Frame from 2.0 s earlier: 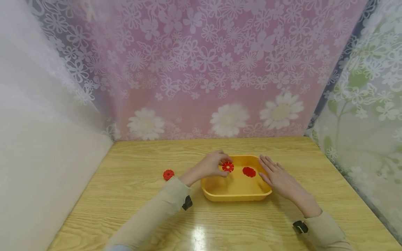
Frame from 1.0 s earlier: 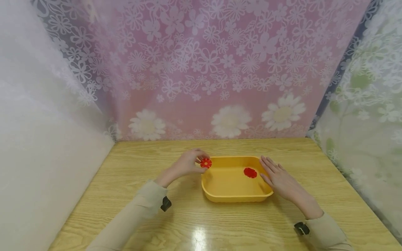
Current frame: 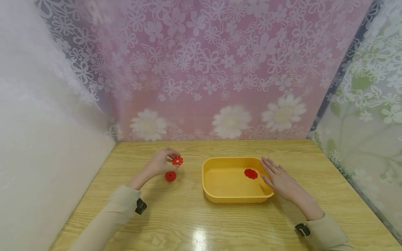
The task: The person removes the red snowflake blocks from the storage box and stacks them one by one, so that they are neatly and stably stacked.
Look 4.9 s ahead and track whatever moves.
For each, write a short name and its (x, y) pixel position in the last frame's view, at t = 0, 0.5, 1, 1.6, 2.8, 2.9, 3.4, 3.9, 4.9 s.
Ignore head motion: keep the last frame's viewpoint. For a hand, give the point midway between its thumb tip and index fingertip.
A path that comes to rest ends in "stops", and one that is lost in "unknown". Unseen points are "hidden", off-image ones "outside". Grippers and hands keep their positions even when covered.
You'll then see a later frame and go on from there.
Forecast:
red snowflake block: (177, 161) (171, 168) (170, 174) (170, 175) hidden hidden (171, 175) stops
left hand: (184, 162) (177, 168) (177, 173) (177, 174) (201, 160) (206, 160) (230, 162) (251, 165) (259, 176)

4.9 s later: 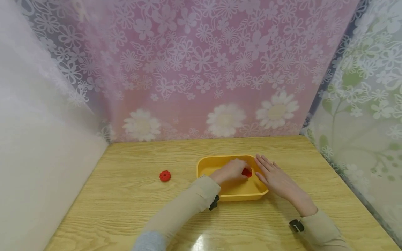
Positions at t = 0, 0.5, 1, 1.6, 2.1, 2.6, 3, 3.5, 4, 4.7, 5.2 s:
red snowflake block: (245, 172) (236, 175) (229, 177) (228, 179) (227, 172) (221, 168) (212, 166) (195, 162) (181, 163) (166, 169) (165, 174)
red snowflake block: (249, 174) (240, 178) (234, 180) stops
left hand: (253, 174) (244, 177) (237, 180) (234, 180) (233, 173) (228, 169) (219, 167) (202, 163) (188, 165) (173, 169) (171, 174)

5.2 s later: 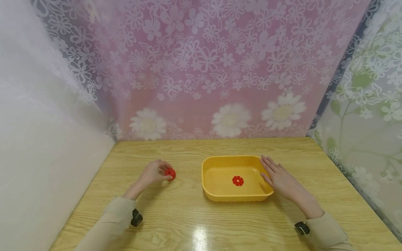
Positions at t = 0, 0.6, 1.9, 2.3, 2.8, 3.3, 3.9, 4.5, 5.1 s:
red snowflake block: (238, 181) (238, 181) (238, 181) (238, 181) (238, 181) (238, 180) (237, 182) (237, 177) (229, 169)
left hand: (176, 173) (177, 173) (205, 158) (225, 162) (242, 171) (245, 181) (244, 183) (244, 178) (236, 170)

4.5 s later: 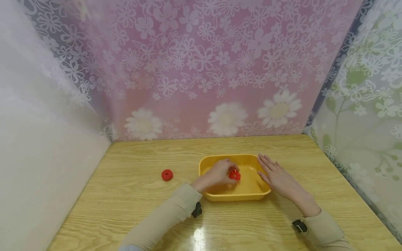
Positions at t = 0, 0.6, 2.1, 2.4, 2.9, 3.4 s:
red snowflake block: (234, 176) (226, 168) (176, 160) (170, 163) (166, 172) (166, 172)
left hand: (241, 177) (233, 169) (184, 160) (177, 163) (173, 171) (173, 173)

